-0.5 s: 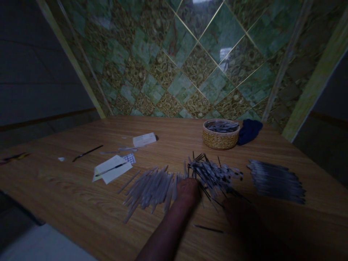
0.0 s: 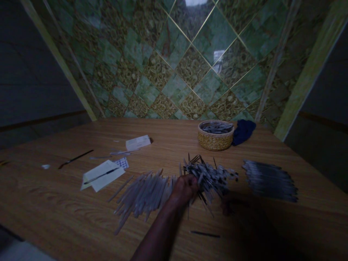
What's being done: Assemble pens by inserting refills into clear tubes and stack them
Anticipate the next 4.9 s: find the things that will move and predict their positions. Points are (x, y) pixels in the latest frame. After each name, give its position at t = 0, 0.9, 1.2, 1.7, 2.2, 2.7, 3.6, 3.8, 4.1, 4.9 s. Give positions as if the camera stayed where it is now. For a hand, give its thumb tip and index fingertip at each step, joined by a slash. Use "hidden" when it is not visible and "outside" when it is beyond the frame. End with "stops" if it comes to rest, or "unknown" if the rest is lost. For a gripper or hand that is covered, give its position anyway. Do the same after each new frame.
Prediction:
clear pen tube: (190, 186) (211, 191) (213, 192) (211, 190) (195, 178) (195, 179) (200, 183) (200, 183) (200, 184) (207, 189)
black pen refill: (231, 201) (235, 184) (232, 187) (222, 186) (195, 178) (195, 179) (202, 182) (202, 182) (202, 183) (207, 188)
small pen tip: hidden hidden hidden hidden hidden hidden (234, 174) (235, 175) (231, 176) (216, 182)
left hand: (198, 185)/(196, 188) (213, 196)/(213, 198) (214, 197)/(215, 200) (218, 197)/(214, 198) (204, 177)/(205, 178) (204, 179)/(203, 183) (207, 186)/(206, 189) (209, 186)/(206, 190) (209, 187)/(207, 191) (213, 193)/(214, 198)
right hand: (229, 204)/(221, 207) (241, 184)/(237, 188) (238, 185)/(235, 189) (228, 192)/(224, 185) (225, 201)/(222, 204) (227, 196)/(228, 204) (238, 179)/(237, 180) (240, 179)/(238, 180) (236, 180)/(233, 182) (215, 182)/(216, 181)

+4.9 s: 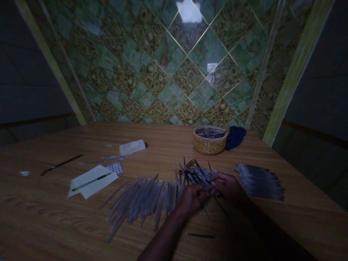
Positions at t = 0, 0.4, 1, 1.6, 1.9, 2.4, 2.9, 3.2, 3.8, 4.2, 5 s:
clear pen tube: (203, 191) (203, 192) (205, 195) (210, 201) (210, 201) (211, 201) (212, 199) (212, 199) (205, 195) (202, 193) (189, 177)
black pen refill: (203, 191) (203, 192) (205, 195) (210, 201) (210, 201) (211, 201) (212, 199) (212, 199) hidden hidden (189, 177)
small pen tip: (212, 183) (211, 186) (213, 192) (216, 197) hidden hidden hidden hidden hidden hidden hidden
left hand: (209, 194)/(210, 199) (209, 196)/(208, 203) (212, 203)/(208, 210) (216, 210)/(212, 216) (215, 210)/(210, 215) (214, 208)/(208, 214) (216, 208)/(210, 215) (213, 206)/(213, 211) (203, 202)/(213, 197) (202, 197)/(208, 196) (198, 176)/(195, 177)
right hand: (210, 183)/(211, 182) (210, 186)/(211, 186) (213, 193)/(214, 194) (217, 196)/(225, 206) (217, 198)/(222, 206) (217, 199)/(219, 204) (219, 200)/(221, 208) (217, 200)/(220, 208) (215, 193)/(218, 205) (220, 184)/(221, 196) (222, 190)/(221, 190)

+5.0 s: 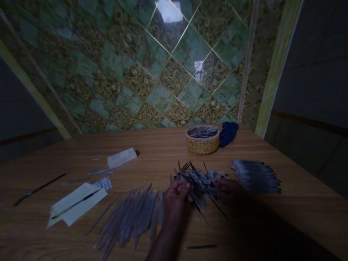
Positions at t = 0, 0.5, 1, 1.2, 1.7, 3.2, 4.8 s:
clear pen tube: (182, 187) (182, 186) (187, 188) (193, 193) (209, 207) (211, 200) (263, 171)
black pen refill: (182, 187) (182, 186) (187, 188) (193, 193) (209, 207) (211, 200) (263, 171)
left hand: (192, 184)/(189, 185) (190, 183)/(187, 182) (197, 188)/(194, 187) (202, 192)/(200, 193) (214, 206)/(213, 211) (215, 207)/(220, 209) (179, 193)/(180, 197)
right hand: (219, 194)/(218, 193) (213, 209)/(213, 208) (210, 216)/(210, 216) (211, 217)/(210, 218) unknown

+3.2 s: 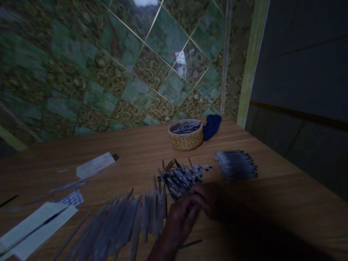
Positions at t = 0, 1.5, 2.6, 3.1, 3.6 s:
clear pen tube: (194, 200) (243, 161) hidden hidden hidden
black pen refill: (194, 200) (243, 161) hidden hidden hidden
left hand: (198, 206)/(202, 208) (162, 197)/(164, 200) (167, 205)/(163, 209) (158, 203)/(161, 200) (161, 192)/(164, 190)
right hand: (193, 196)/(193, 200) (248, 157)/(248, 156) (198, 243)/(201, 255) (196, 248)/(199, 253) unknown

